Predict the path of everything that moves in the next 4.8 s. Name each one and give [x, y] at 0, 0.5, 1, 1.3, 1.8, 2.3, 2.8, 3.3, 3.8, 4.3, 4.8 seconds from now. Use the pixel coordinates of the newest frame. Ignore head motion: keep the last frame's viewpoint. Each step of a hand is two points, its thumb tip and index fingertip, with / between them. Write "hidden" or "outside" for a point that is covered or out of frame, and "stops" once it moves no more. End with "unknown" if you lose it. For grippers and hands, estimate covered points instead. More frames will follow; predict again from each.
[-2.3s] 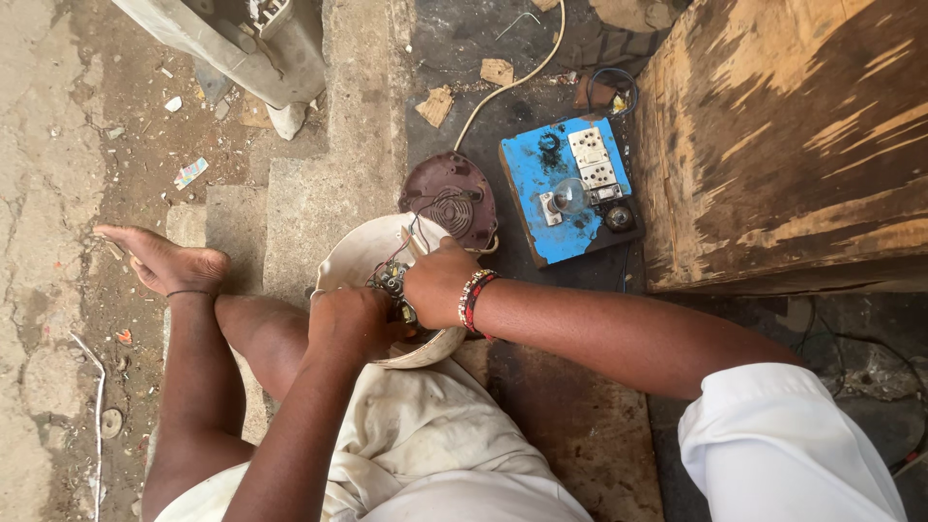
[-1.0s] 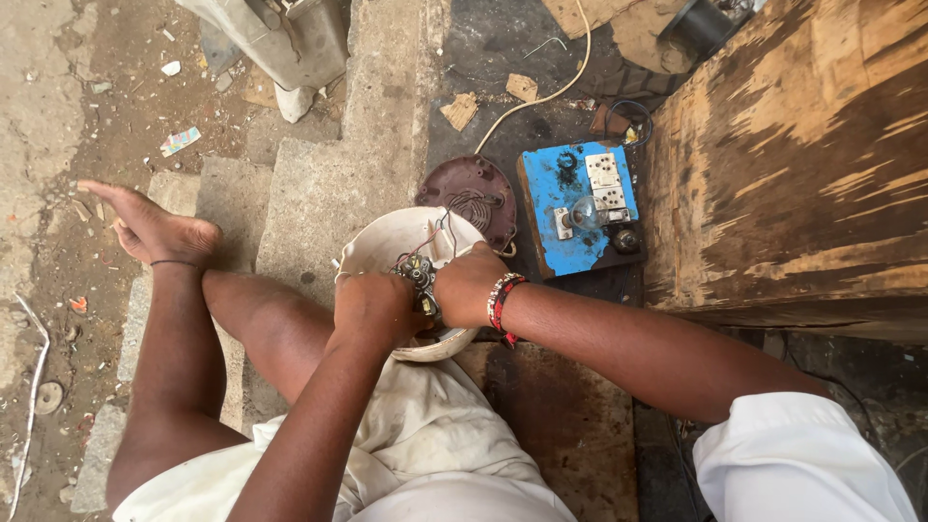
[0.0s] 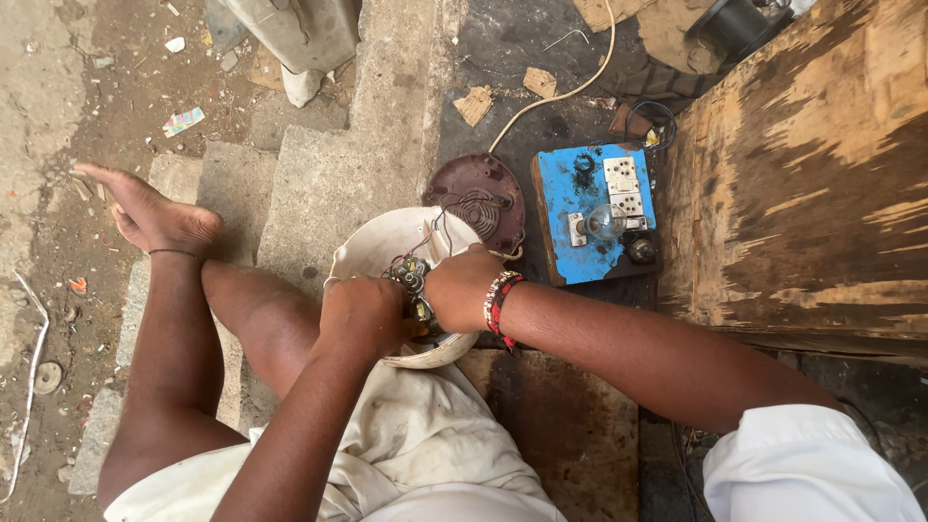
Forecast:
left hand: [420, 333]/[392, 319] [422, 335]/[392, 323] [422, 336]/[391, 320] [423, 335]/[392, 317] [423, 331]/[394, 316] [426, 332]/[399, 314] [427, 330]/[400, 312] [431, 330]/[403, 311] stops

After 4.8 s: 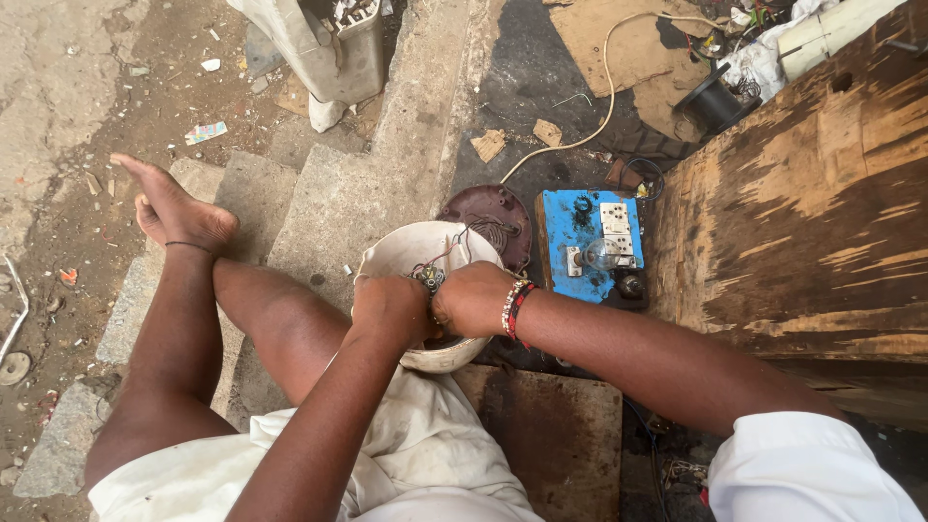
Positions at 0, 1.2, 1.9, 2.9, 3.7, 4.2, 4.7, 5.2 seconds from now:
left hand: [434, 337]/[413, 315] [438, 338]/[418, 314] [430, 336]/[408, 315] [428, 325]/[409, 314] [431, 321]/[418, 311] [429, 317]/[417, 309] [434, 314]/[424, 306] [441, 307]/[429, 301]
right hand: [455, 324]/[455, 324] [458, 335]/[467, 329] [458, 317]/[463, 321] [456, 314]/[457, 314] [460, 312]/[462, 313] [458, 311]/[460, 313] [455, 311]/[455, 306] [460, 308]/[454, 290]

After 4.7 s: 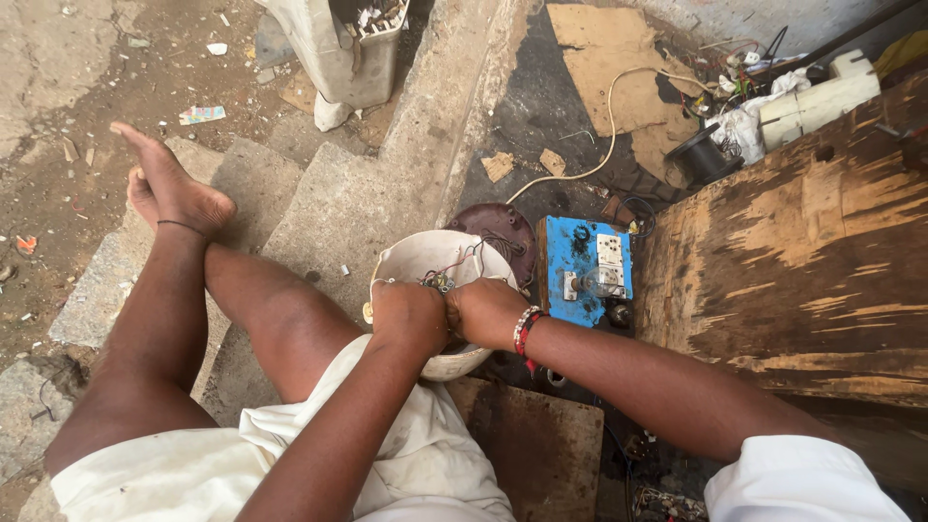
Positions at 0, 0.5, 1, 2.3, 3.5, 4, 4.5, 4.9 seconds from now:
right hand: [458, 327]/[458, 323] [465, 324]/[460, 306] [463, 329]/[478, 310] [470, 320]/[464, 317] [479, 322]/[471, 317] stops

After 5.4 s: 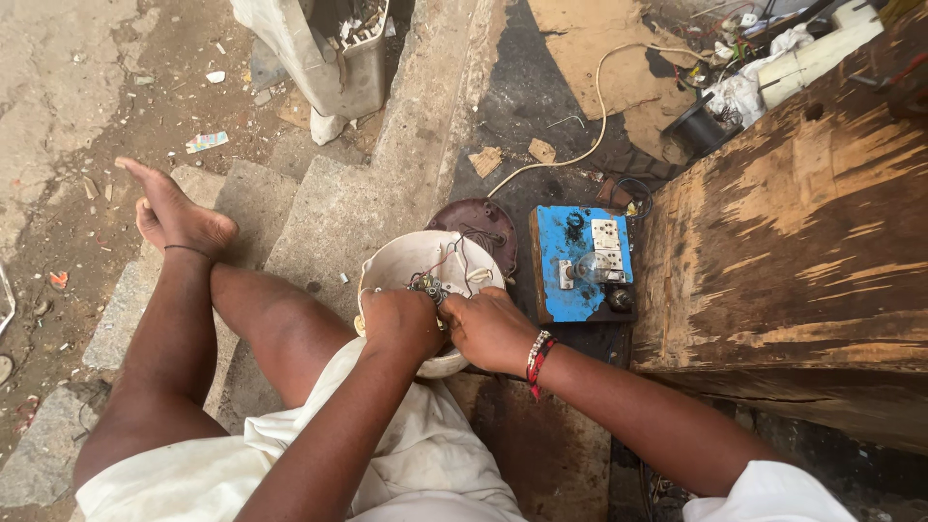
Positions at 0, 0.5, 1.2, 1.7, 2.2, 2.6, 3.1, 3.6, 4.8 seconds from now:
white mixer grinder housing with motor and wires: [431, 302] [433, 304] [438, 305] [443, 307] [452, 310] [453, 309] [452, 310] [466, 306] [482, 299]
left hand: [432, 327]/[419, 322] [434, 330]/[422, 326] [425, 333]/[422, 326] [428, 333]/[425, 328] [437, 331]/[437, 321] [421, 313]/[415, 289] [403, 311]/[383, 289] [415, 304]/[393, 280] [412, 316]/[410, 303]
right hand: [459, 326]/[450, 318] [463, 334]/[455, 324] [467, 332]/[456, 321] [473, 334]/[461, 322] [492, 335]/[473, 320] [492, 335]/[475, 320] [508, 298]/[521, 279] [525, 299]/[526, 288] [559, 300]/[547, 297]

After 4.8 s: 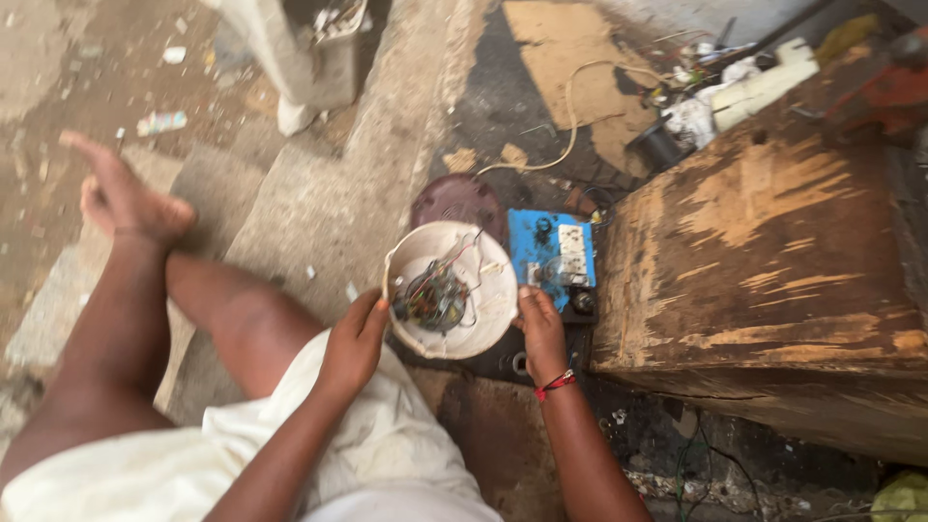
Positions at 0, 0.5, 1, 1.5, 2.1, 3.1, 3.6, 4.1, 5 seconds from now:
white mixer grinder housing with motor and wires: [451, 290] [452, 290] [451, 292] [449, 296] [445, 298] [440, 313] [451, 323] [443, 317] [453, 275]
maroon round base cover: [458, 209] [458, 209] [458, 209] [458, 209] [458, 209] [458, 209] [462, 207] [477, 199] [509, 184]
left hand: [381, 304]/[378, 292] [376, 313]/[387, 309] [382, 299]/[381, 291] [398, 295]/[383, 279] [388, 297]/[384, 284] [426, 197]/[410, 182] [447, 197]/[455, 181] [456, 197]/[461, 192] [460, 183]/[478, 155]
right hand: [526, 295]/[514, 291] [524, 303]/[511, 301] [505, 307]/[499, 307] [491, 317]/[489, 319] [490, 329]/[480, 321] [486, 338]/[479, 326] [491, 350]/[491, 333] [487, 343]/[482, 330] [491, 300]/[490, 273]

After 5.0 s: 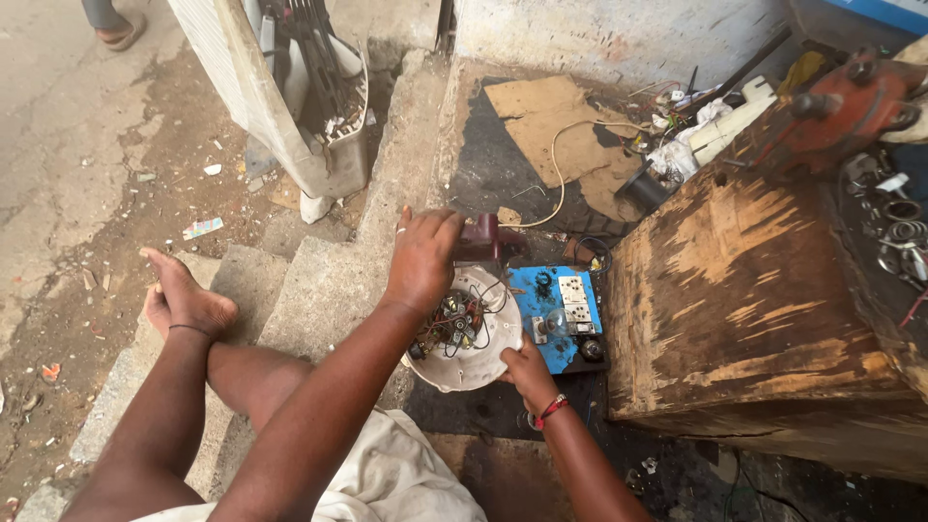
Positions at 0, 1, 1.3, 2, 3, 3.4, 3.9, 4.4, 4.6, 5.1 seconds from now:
white mixer grinder housing with motor and wires: [461, 331] [453, 392] [456, 387] [461, 368] [464, 362] [458, 362] [449, 356] [461, 359] [471, 354] [471, 354]
maroon round base cover: [473, 239] [441, 325] [439, 324] [459, 294] [498, 308] [496, 315] [484, 322] [489, 316] [496, 314] [504, 316]
left hand: [447, 242]/[460, 214] [410, 321]/[422, 301] [410, 325]/[420, 302] [427, 299]/[441, 277] [488, 309]/[507, 288] [485, 317]/[503, 298] [480, 341]/[499, 318] [480, 345]/[499, 323] [488, 348]/[508, 326] [494, 351]/[515, 327]
right hand: [502, 351]/[498, 324] [506, 388]/[507, 359] [504, 388]/[509, 362] [492, 389]/[497, 375] [469, 380]/[457, 373] [473, 376]/[458, 371] [476, 377]/[452, 381] [480, 384]/[445, 409] [481, 391]/[458, 413] [490, 395]/[483, 405]

